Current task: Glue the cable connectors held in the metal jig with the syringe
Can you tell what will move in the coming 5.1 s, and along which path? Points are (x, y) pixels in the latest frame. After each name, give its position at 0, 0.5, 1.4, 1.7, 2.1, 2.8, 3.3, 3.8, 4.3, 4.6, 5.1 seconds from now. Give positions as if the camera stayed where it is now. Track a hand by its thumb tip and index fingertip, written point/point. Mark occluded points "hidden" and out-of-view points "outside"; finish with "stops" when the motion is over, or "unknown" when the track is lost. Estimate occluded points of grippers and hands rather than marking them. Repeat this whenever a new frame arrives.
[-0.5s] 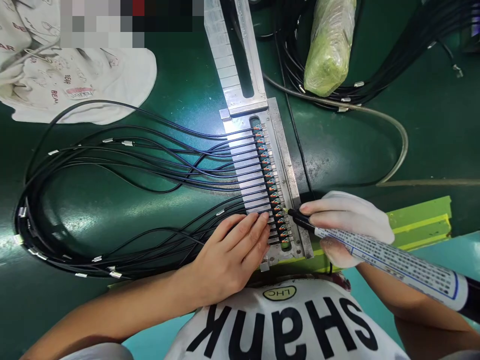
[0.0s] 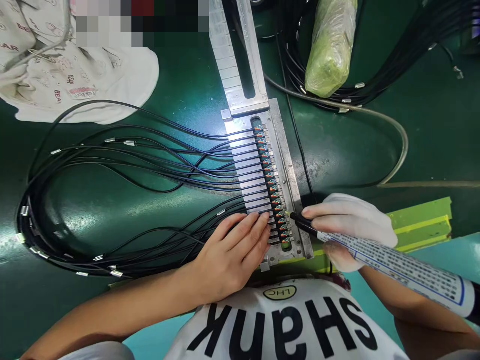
black glue syringe with white printed label: (389, 262) (389, 262) (385, 257) (386, 257) (386, 258) (389, 263) (390, 265) (393, 276) stops
left hand: (265, 245)/(273, 231) (264, 245)/(273, 231) (263, 246)/(272, 232) (263, 246)/(272, 231) (263, 246)/(273, 232) (264, 246)/(273, 233) (265, 251)/(274, 237) (268, 255)/(276, 241) stops
right hand: (320, 238)/(313, 231) (319, 239)/(312, 230) (315, 242)/(310, 226) (315, 242)/(310, 225) (317, 238)/(311, 226) (316, 244)/(312, 230) (322, 244)/(313, 231) (323, 252)/(314, 239) (322, 253)/(313, 241) stops

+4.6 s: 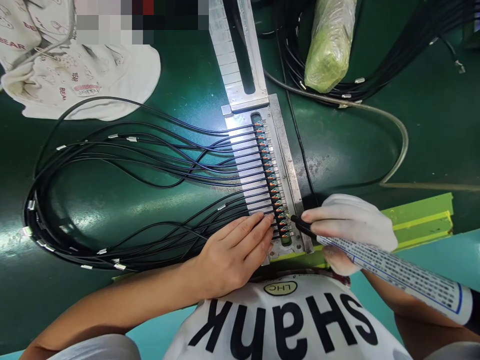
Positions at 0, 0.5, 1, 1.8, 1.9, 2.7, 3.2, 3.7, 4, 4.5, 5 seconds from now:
black glue syringe with white printed label: (388, 265) (388, 265) (387, 263) (385, 259) (384, 257) (384, 259) (387, 263) (396, 273) (391, 271) stops
left hand: (266, 248)/(273, 235) (266, 247)/(273, 235) (265, 247)/(273, 235) (266, 247)/(274, 235) (266, 246)/(273, 235) (266, 247)/(274, 235) (267, 247)/(274, 235) (268, 258)/(275, 244) (268, 254)/(274, 243) stops
right hand: (321, 247)/(311, 234) (319, 247)/(312, 235) (318, 243)/(311, 231) (320, 241)/(311, 229) (320, 238)/(311, 228) (318, 242)/(310, 228) (321, 245)/(312, 233) (334, 253)/(318, 242) (323, 251)/(313, 239) (325, 250)/(313, 242) (326, 251)/(314, 243)

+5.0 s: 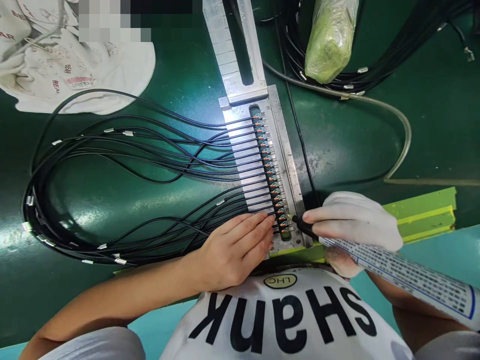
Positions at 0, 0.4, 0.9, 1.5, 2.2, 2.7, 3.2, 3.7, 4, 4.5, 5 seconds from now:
black glue syringe with white printed label: (393, 268) (393, 268) (390, 265) (390, 263) (389, 264) (394, 266) (391, 266) (396, 271) (430, 269) (391, 289) (391, 287)
left hand: (268, 246)/(273, 238) (267, 245)/(274, 236) (268, 246)/(273, 237) (267, 246)/(273, 237) (268, 246)/(273, 238) (268, 246)/(273, 237) (267, 246)/(273, 237) (268, 248)/(274, 238) (272, 261)/(277, 248) (270, 258)/(277, 245) (269, 257)/(275, 247)
right hand: (326, 245)/(313, 237) (325, 245)/(312, 236) (325, 240)/(312, 233) (323, 237)/(312, 233) (321, 240)/(311, 232) (323, 243)/(314, 234) (322, 240)/(312, 235) (328, 250)/(316, 239) (354, 258)/(340, 232) (325, 255)/(317, 246) (326, 254)/(316, 245)

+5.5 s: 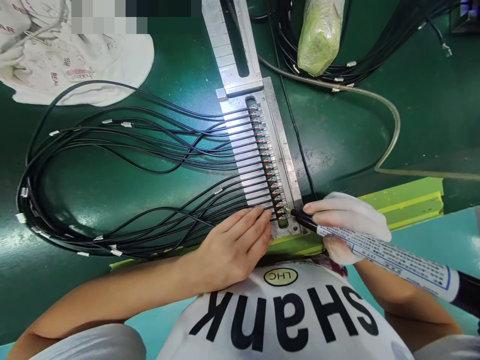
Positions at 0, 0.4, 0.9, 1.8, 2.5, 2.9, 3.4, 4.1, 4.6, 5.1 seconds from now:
black glue syringe with white printed label: (383, 253) (383, 253) (383, 253) (381, 249) (382, 255) (385, 256) (385, 256) (380, 250) (397, 269) (384, 265)
left hand: (266, 241)/(271, 229) (266, 240)/(271, 230) (263, 241)/(270, 232) (265, 242)/(270, 232) (266, 240)/(272, 229) (268, 239)/(274, 227) (268, 238)/(274, 227) (266, 240)/(271, 230) (268, 254)/(276, 241) (270, 246)/(275, 237)
right hand: (320, 232)/(312, 224) (319, 232)/(312, 225) (319, 231)/(313, 222) (319, 229)/(312, 218) (319, 233)/(312, 227) (321, 230)/(312, 226) (322, 232)/(314, 225) (316, 228)/(310, 221) (337, 252)/(322, 235) (323, 243)/(314, 232)

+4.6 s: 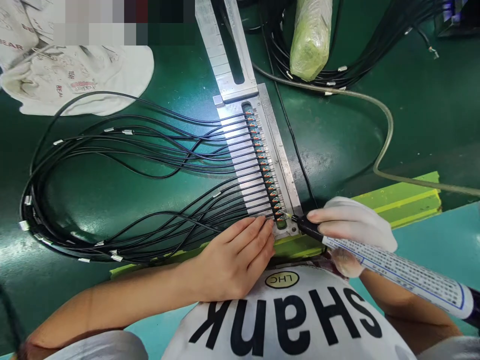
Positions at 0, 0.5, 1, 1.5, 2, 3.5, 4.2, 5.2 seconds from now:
black glue syringe with white printed label: (390, 265) (378, 262) (380, 265) (380, 264) (377, 261) (378, 262) (380, 265) (387, 271)
left hand: (267, 256)/(274, 242) (268, 247)/(273, 238) stops
right hand: (332, 250)/(318, 234) (319, 242)/(310, 232) (321, 248)/(311, 238) (322, 243)/(311, 235) (320, 239)/(309, 233) (320, 240)/(310, 233) (321, 245)/(312, 236) (327, 251)/(315, 239)

